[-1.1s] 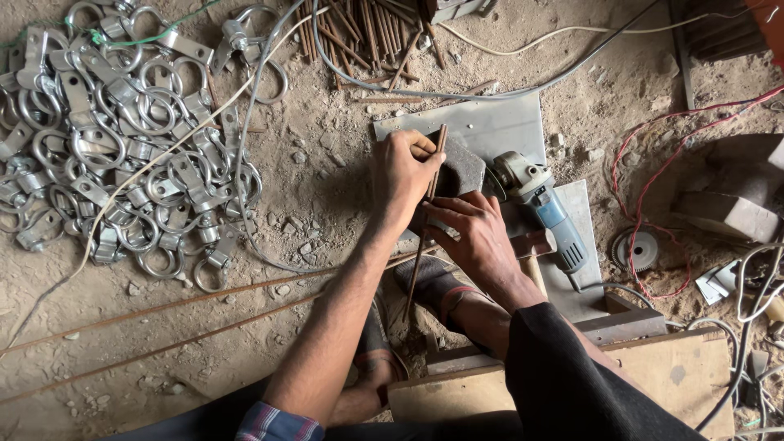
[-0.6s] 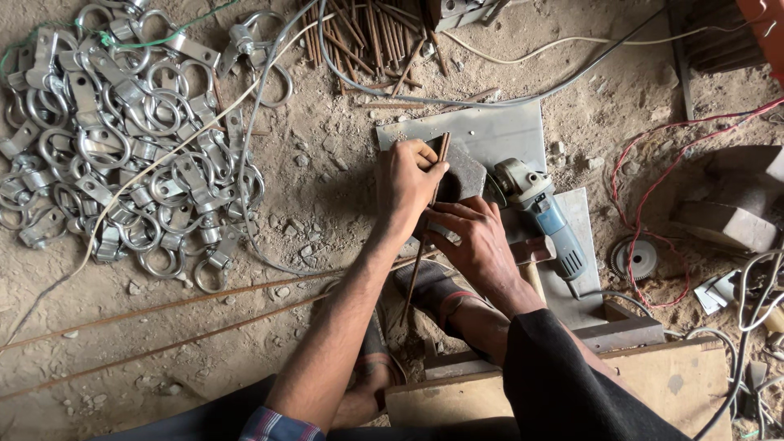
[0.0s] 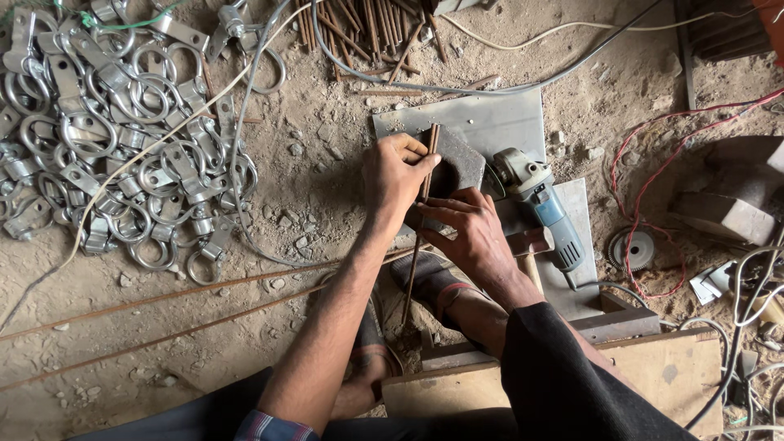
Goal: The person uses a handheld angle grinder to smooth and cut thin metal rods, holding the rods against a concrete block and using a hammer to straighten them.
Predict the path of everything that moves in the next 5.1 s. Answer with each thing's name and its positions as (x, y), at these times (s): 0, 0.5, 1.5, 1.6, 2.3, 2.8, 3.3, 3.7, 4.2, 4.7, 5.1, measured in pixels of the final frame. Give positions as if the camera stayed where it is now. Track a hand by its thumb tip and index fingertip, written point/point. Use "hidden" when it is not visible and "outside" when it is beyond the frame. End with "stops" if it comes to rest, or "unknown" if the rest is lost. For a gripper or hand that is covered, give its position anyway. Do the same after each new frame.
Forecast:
thin rusty metal rods (one long, one short): (420, 224) (422, 223) (421, 226) (421, 225) (421, 203) (405, 195) (467, 203) (476, 198) (486, 222) (488, 227) (500, 227)
left hand: (435, 157)/(425, 156) (437, 161)/(426, 156) (436, 161)/(426, 157) (437, 161)/(425, 156) (415, 145)/(407, 138) (380, 133)/(370, 123) (451, 144)/(440, 131) (478, 158)/(472, 145) (485, 170)/(468, 155) (494, 182)/(475, 171) (495, 188)/(480, 179)
right hand: (422, 234)/(418, 207) (423, 235)/(419, 205) (485, 227)/(482, 214) (493, 236)/(490, 222) (625, 144)/(626, 136) (589, 177)/(588, 162) (458, 185)/(459, 160) (479, 191)/(483, 176) (484, 198)/(488, 195) (486, 208)/(490, 211) (493, 209)/(501, 209)

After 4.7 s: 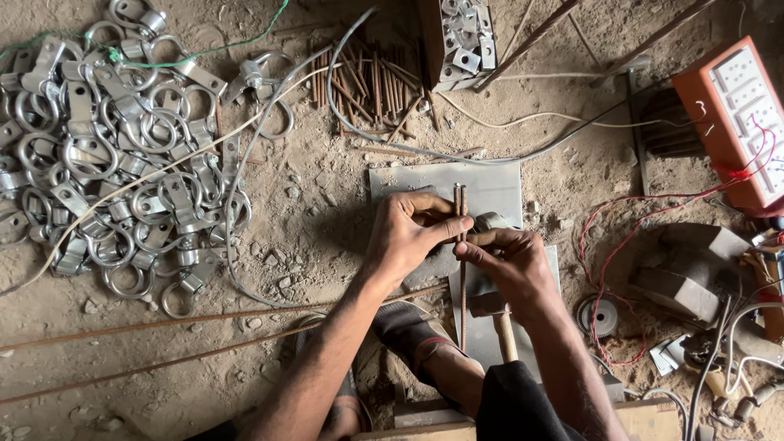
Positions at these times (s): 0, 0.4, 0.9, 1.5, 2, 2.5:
left hand: (470, 227)/(452, 217) (470, 233)/(457, 225) (476, 234)/(464, 225) (474, 231)/(459, 224) (474, 228)/(463, 220) (472, 226)/(468, 220)
right hand: (462, 250)/(465, 254) (468, 252)/(475, 253) stops

